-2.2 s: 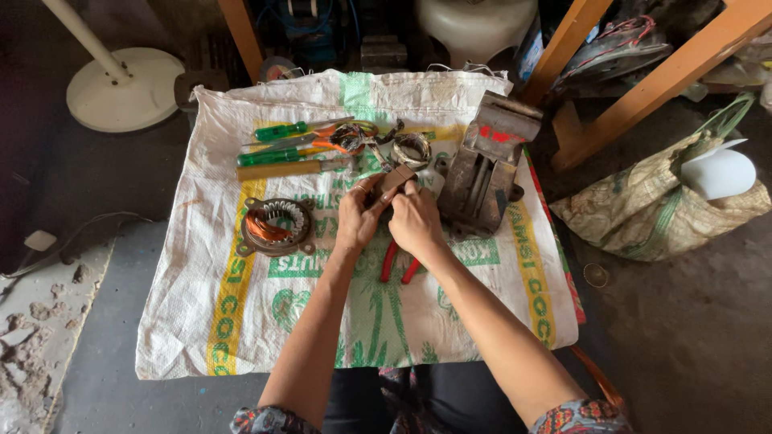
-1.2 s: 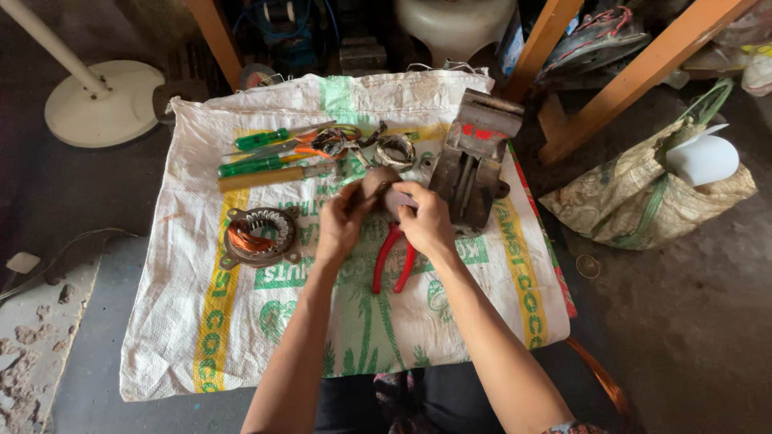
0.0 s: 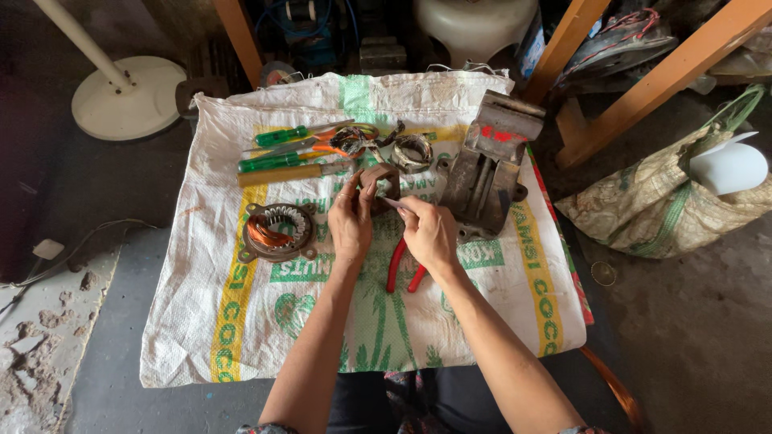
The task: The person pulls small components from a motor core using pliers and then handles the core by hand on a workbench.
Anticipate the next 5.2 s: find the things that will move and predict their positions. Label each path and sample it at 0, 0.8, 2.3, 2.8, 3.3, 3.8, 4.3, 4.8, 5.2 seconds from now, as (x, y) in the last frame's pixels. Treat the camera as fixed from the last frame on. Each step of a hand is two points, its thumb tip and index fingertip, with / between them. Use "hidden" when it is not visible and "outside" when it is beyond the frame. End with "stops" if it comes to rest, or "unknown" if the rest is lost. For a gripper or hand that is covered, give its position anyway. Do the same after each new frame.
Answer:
green-backed sandpaper piece: (397, 206) hidden hidden (380, 194) (393, 202) (390, 201) (394, 205) (392, 191) hidden
left hand: (370, 186)/(359, 171) (372, 195)/(362, 180) (365, 195)/(360, 178) (361, 195)/(356, 179) (350, 189)/(351, 188) (352, 191)/(349, 185) (354, 191)/(348, 184) (360, 196)/(354, 183) (357, 198)/(354, 181)
right hand: (409, 206)/(400, 201) (396, 223)/(391, 216) (390, 214)/(386, 209) (398, 217)/(388, 210) (396, 206)/(396, 201) (398, 205)/(404, 201) (398, 211)/(405, 206) (389, 199)/(388, 186) (394, 212)/(391, 190)

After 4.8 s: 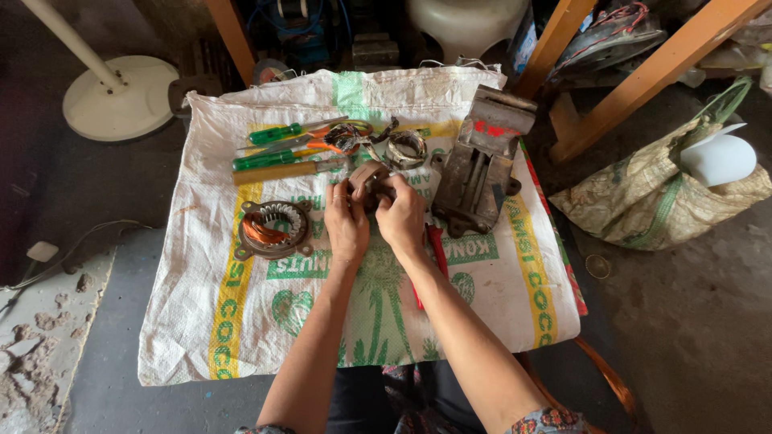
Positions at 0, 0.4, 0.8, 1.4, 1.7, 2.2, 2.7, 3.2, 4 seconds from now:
green-backed sandpaper piece: (386, 187) hidden hidden hidden hidden hidden (406, 203) (385, 215) (395, 230)
left hand: (354, 193)/(348, 180) (352, 195)/(348, 177) (357, 191)/(350, 180) (354, 194)/(348, 179) (354, 193)/(348, 179) (358, 194)/(353, 182) (367, 197)/(347, 179) (384, 218)/(378, 198) (388, 231)/(380, 217)
right hand: (383, 195)/(383, 182) (389, 208)/(385, 186) (390, 209)/(385, 189) (386, 202)/(375, 186) (391, 207)/(381, 187) (395, 211)/(386, 190) (411, 215)/(414, 197) (403, 234)/(402, 226) (387, 242)/(395, 220)

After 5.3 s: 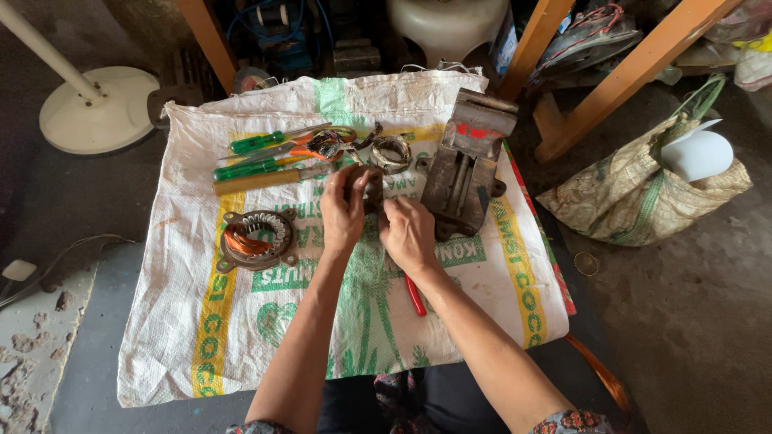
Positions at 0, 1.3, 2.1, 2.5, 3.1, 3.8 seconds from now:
left hand: (361, 175)/(354, 163) (368, 181)/(372, 166) (364, 178)/(367, 164) (364, 176)/(372, 166) (367, 179)/(373, 166) (355, 176)/(358, 162)
right hand: (389, 216)/(390, 214) (379, 227)/(381, 228) (388, 233)/(384, 229) (386, 226)/(380, 222) (386, 224)/(380, 222) (395, 234)/(388, 207)

